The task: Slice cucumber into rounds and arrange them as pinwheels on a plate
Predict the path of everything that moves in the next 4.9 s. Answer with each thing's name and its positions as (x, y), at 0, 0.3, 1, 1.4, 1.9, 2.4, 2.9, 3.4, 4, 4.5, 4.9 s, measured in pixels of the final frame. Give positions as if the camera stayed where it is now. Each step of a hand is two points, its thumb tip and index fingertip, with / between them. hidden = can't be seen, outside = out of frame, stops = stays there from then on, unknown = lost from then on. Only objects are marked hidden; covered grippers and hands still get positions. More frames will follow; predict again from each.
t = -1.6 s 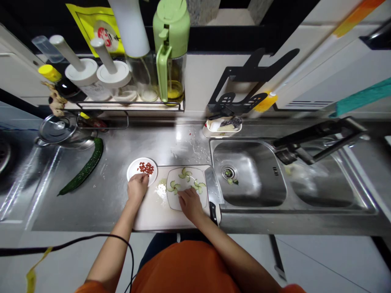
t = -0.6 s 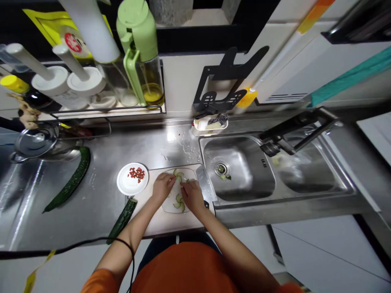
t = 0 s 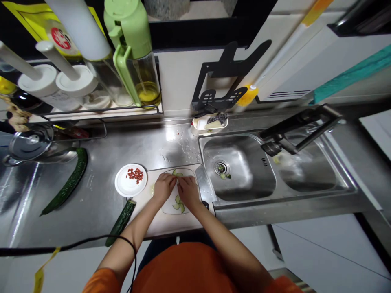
left hand: (175, 179)/(177, 177) (175, 179)/(176, 177) (168, 180)/(169, 177) (136, 187)/(135, 184) (137, 187)/(138, 185) (136, 187)/(137, 189) (136, 187)/(137, 189) (154, 188)/(156, 188) (187, 189)/(187, 191) stops
right hand: (180, 185)/(176, 178) (180, 184)/(176, 178) (181, 187)/(177, 181) (177, 195)/(172, 191) (174, 197)/(170, 194) (174, 197)/(169, 195) (174, 197)/(169, 194) (177, 196)/(172, 193) (197, 197)/(192, 194) (196, 195)/(192, 187) (196, 195)/(191, 186)

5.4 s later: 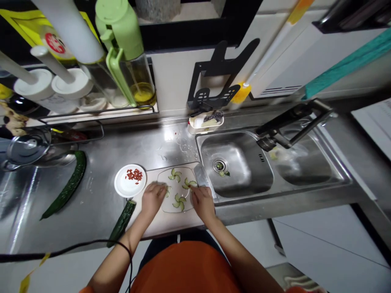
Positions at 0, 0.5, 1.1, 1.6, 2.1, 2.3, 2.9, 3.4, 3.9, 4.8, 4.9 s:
left hand: (165, 188)/(166, 188) (165, 191)/(166, 191) (166, 192)/(166, 192) (167, 192)/(167, 192) (164, 192)/(164, 191) (158, 192)/(158, 191) (133, 187)/(135, 183) (135, 187)/(137, 186) (135, 187)/(135, 188) (137, 191)/(139, 191) (138, 191)/(139, 191)
right hand: (195, 193)/(190, 187) (191, 187)/(189, 187) (191, 187)/(190, 188) (191, 186)/(190, 188) (191, 187)/(190, 189) (191, 188)/(191, 190) (179, 199)/(177, 202) (177, 200)/(176, 203) (164, 196)/(163, 198) (142, 188)/(142, 190) (142, 188)/(142, 190)

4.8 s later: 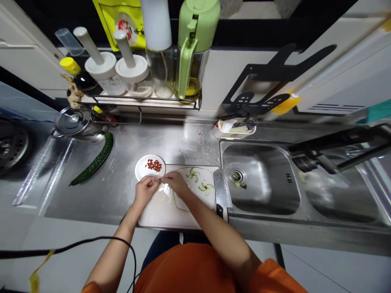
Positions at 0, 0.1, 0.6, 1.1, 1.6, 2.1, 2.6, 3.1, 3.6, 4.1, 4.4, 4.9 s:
red goji berry: (160, 179) (160, 179) (165, 180) (192, 195) (195, 199) (195, 201) hidden hidden hidden (195, 202) (195, 202) hidden
left hand: (157, 182)/(158, 182) (158, 181)/(159, 181) (155, 179)/(156, 177) (155, 179)/(155, 178) (165, 186)/(167, 181) (192, 206)/(195, 204) (193, 204)/(194, 204) (194, 202)/(194, 203) (193, 203)/(194, 204) (189, 201)/(192, 199) (173, 194)/(172, 187) (182, 199)/(177, 194)
right hand: (163, 179)/(162, 182) (163, 179)/(162, 182) (167, 180)/(168, 184) (195, 196)/(193, 200) (198, 200)/(196, 203) (199, 205)/(195, 206) (201, 203)/(198, 205) (200, 205)/(195, 202) (199, 204)/(194, 202) (204, 204)/(200, 203) (216, 200)/(213, 194) (214, 197)/(214, 190)

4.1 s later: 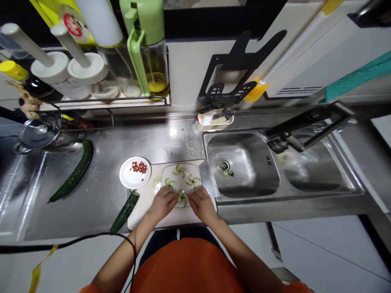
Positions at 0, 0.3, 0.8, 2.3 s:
white square plate with cucumber pinwheels: (181, 185) (181, 185) (182, 185) (172, 174)
left hand: (176, 198)/(179, 195) (160, 193)/(159, 187) (169, 197)/(165, 193) (151, 191)/(151, 185)
right hand: (191, 198)/(187, 197) (202, 192)/(199, 187) (200, 189)/(200, 183) (193, 182)/(197, 170)

